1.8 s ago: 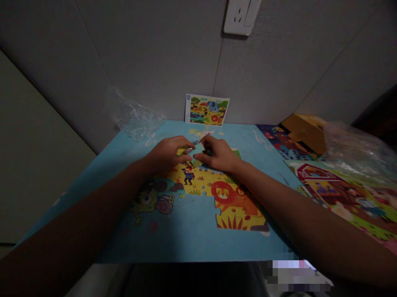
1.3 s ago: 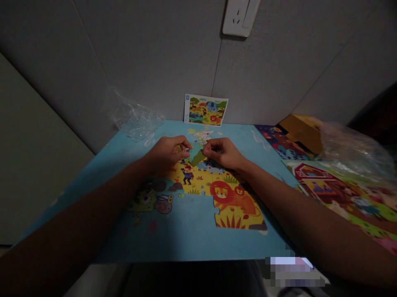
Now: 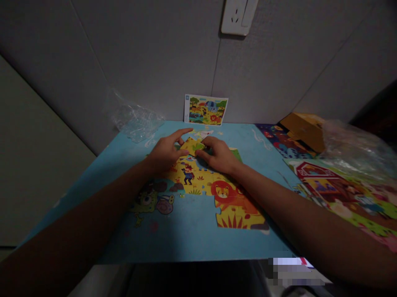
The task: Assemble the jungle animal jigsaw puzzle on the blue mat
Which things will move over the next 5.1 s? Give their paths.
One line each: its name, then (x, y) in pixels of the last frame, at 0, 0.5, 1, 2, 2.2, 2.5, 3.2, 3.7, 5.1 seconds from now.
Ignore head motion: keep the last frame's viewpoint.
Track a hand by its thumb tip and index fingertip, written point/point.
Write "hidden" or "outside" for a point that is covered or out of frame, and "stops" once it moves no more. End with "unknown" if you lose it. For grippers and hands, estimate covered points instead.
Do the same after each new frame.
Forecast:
green bush and crocodile head puzzle piece: hidden (197, 152) (195, 151) (181, 211) stops
yellow crocodile tail puzzle piece: (194, 147) (209, 145) (209, 147) (211, 153) (211, 153) (211, 153) (211, 153) hidden hidden
left hand: (189, 152)/(190, 131) (185, 151)/(181, 140) (188, 152)/(188, 136) (175, 200)/(160, 202) (175, 201)/(160, 206) (173, 200)/(159, 206) (186, 172)/(170, 176) (186, 158)/(177, 149) (184, 147)/(187, 148)
right hand: (196, 151)/(201, 153) (214, 136)/(215, 142) (200, 147)/(199, 142) (191, 206)/(209, 205) (189, 207)/(206, 203) (188, 207)/(205, 202) (185, 183)/(200, 183) (203, 149)/(207, 158) (193, 162)/(198, 166)

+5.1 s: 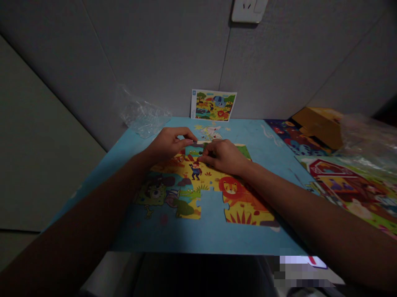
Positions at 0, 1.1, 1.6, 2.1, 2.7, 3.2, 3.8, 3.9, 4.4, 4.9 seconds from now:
red plant puzzle piece: hidden hidden (160, 141) (164, 142) (162, 194) (162, 200) (170, 208) stops
left hand: (191, 143)/(195, 143) (167, 142)/(171, 140) (158, 128)/(164, 128) (164, 130)/(168, 130) (174, 185)/(168, 180) (170, 186)/(160, 183) (171, 193)/(153, 192) (170, 191)/(153, 190) (173, 190)/(159, 179) (183, 202)/(164, 189)
right hand: (200, 158)/(205, 161) (204, 147)/(210, 156) stops

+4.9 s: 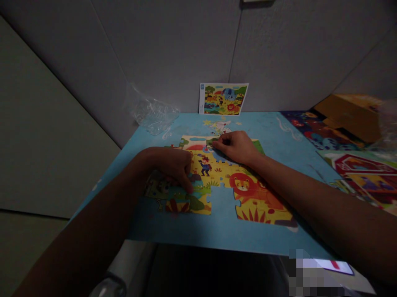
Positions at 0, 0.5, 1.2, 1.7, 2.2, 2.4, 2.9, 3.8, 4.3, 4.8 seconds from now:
red plant puzzle piece: (178, 201) (176, 201) (175, 201) (176, 202) (176, 201) (175, 201) (170, 200) (170, 202) stops
left hand: (193, 198)/(175, 184) (191, 197)/(173, 184) (191, 197)/(175, 184) (183, 198)/(167, 185) (182, 196)/(167, 183) (180, 196)/(165, 182) (176, 196)/(161, 182) (174, 197)/(170, 185) (178, 192)/(172, 188) (175, 211)/(187, 184)

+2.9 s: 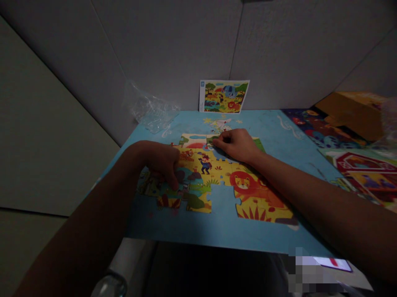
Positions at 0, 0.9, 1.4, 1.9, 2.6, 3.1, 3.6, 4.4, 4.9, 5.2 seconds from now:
red plant puzzle piece: (169, 198) (170, 200) (171, 199) (171, 202) (156, 206) (151, 201) (150, 201) (151, 199) (155, 202) (157, 205)
left hand: (176, 195)/(160, 180) (173, 196)/(169, 183) (177, 190)/(172, 186) (174, 209)/(187, 182) (137, 218)/(169, 197) (147, 203)/(164, 189) (145, 199)/(155, 181) (147, 200)/(159, 186) (155, 209)/(162, 191) (155, 210)/(162, 197)
right hand: (213, 141)/(220, 149) (213, 141)/(220, 149) (213, 141)/(220, 148) (213, 141)/(219, 148) (213, 141)/(220, 149) (213, 141)/(220, 149) (213, 141)/(220, 148) (214, 141)/(221, 149) (232, 124)/(232, 131) (225, 134)/(228, 132)

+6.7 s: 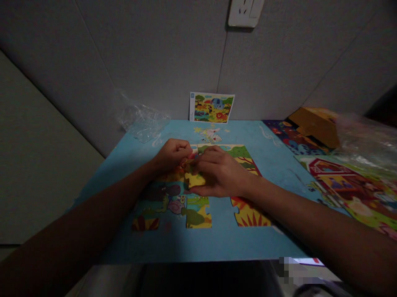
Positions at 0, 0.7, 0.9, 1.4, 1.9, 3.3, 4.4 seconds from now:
yellow crocodile tail puzzle piece: (196, 179) (212, 190) (218, 190) (222, 209) (225, 214) (221, 213) (221, 213)
left hand: (194, 152)/(186, 159) (194, 152)/(186, 158) (194, 152)/(185, 158) (194, 152)/(185, 159) (194, 153)/(184, 159) (196, 156)/(192, 156) (188, 185)/(186, 175)
right hand: (189, 194)/(195, 177) (209, 207)/(203, 189) (213, 212)/(206, 191) (213, 217)/(210, 198) (216, 215)/(220, 196) (218, 162)/(212, 141) (204, 179)/(199, 176)

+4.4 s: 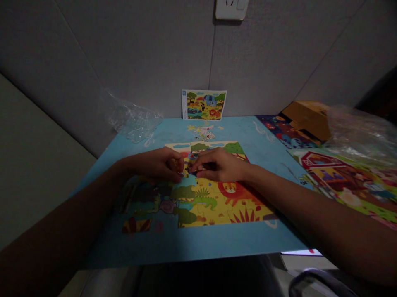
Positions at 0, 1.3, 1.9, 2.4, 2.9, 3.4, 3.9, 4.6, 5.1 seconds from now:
green bush and water puzzle piece: (183, 191) (163, 215) stops
left hand: (180, 184)/(178, 174) (164, 202)/(144, 200) (175, 148)/(164, 159) (183, 170)/(182, 155) (159, 151)/(159, 143) (157, 152)/(161, 144) (161, 143)/(162, 141) (161, 148)/(160, 148) (162, 151)/(163, 146)
right hand: (196, 177)/(192, 174) (193, 197)/(178, 204) (203, 154)/(198, 147) (189, 166)/(185, 159) (195, 159)/(191, 153) stops

